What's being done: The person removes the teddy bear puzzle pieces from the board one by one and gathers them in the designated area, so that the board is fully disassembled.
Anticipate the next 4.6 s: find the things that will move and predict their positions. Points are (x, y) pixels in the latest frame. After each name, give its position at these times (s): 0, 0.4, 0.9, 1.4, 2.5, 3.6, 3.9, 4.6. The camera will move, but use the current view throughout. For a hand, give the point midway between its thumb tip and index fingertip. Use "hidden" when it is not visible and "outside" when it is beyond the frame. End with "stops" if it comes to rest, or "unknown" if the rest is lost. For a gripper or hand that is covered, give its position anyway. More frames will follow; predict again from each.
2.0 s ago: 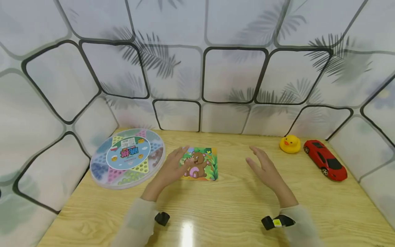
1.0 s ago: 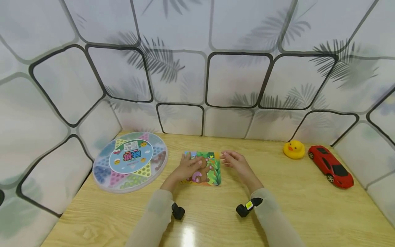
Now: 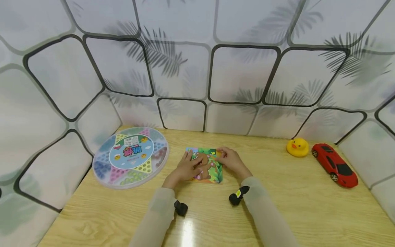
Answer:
green puzzle corner piece with dark leaf pattern: (214, 154) (214, 153) (214, 153) (215, 153) (216, 152) (233, 152) stops
right hand: (215, 155) (215, 155) (215, 155) (214, 154) (218, 151) (235, 150) stops

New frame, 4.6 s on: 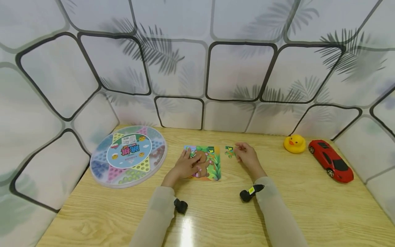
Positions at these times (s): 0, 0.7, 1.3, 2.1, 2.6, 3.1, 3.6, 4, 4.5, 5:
right hand: (234, 146) (226, 144) (210, 148) (206, 153) stops

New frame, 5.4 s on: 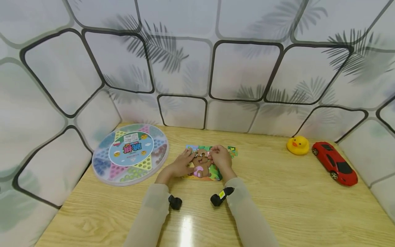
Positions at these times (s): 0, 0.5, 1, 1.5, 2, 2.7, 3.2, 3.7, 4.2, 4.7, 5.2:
green and brown puzzle piece with bear's head top: (204, 150) (204, 149) (204, 150) (210, 148) (227, 149) (251, 151) stops
right hand: (209, 151) (209, 151) (209, 151) (217, 146) (233, 147) (258, 150) (257, 150) (257, 151) (258, 151) (259, 150) (248, 145)

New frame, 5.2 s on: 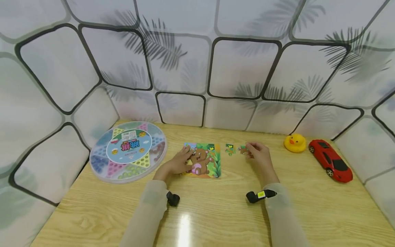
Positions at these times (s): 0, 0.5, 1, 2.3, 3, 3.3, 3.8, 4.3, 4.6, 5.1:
right hand: (246, 143) (212, 144) (198, 147) stops

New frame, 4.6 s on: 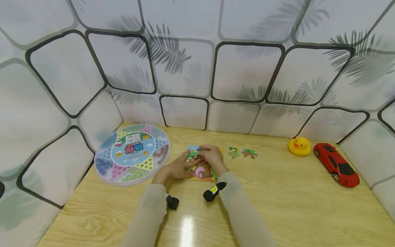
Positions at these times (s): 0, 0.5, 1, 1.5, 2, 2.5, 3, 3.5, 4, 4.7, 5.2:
blue and green puzzle corner piece: (194, 152) (195, 151) (198, 149) (214, 147) (239, 147) (258, 150) (265, 153) stops
right hand: (198, 149) (199, 149) (203, 147) (219, 145) (244, 146) (263, 150) (270, 152) (271, 154) (274, 152) (269, 152) (241, 155)

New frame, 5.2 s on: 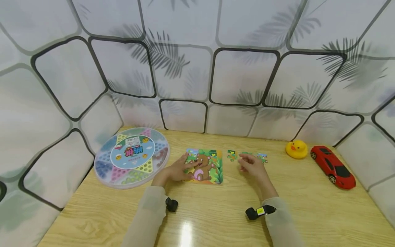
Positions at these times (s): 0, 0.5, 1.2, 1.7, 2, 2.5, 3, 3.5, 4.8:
right hand: (239, 157) (222, 162) (216, 164) (216, 165) (216, 164) (217, 164) (217, 164) (217, 162) (220, 161)

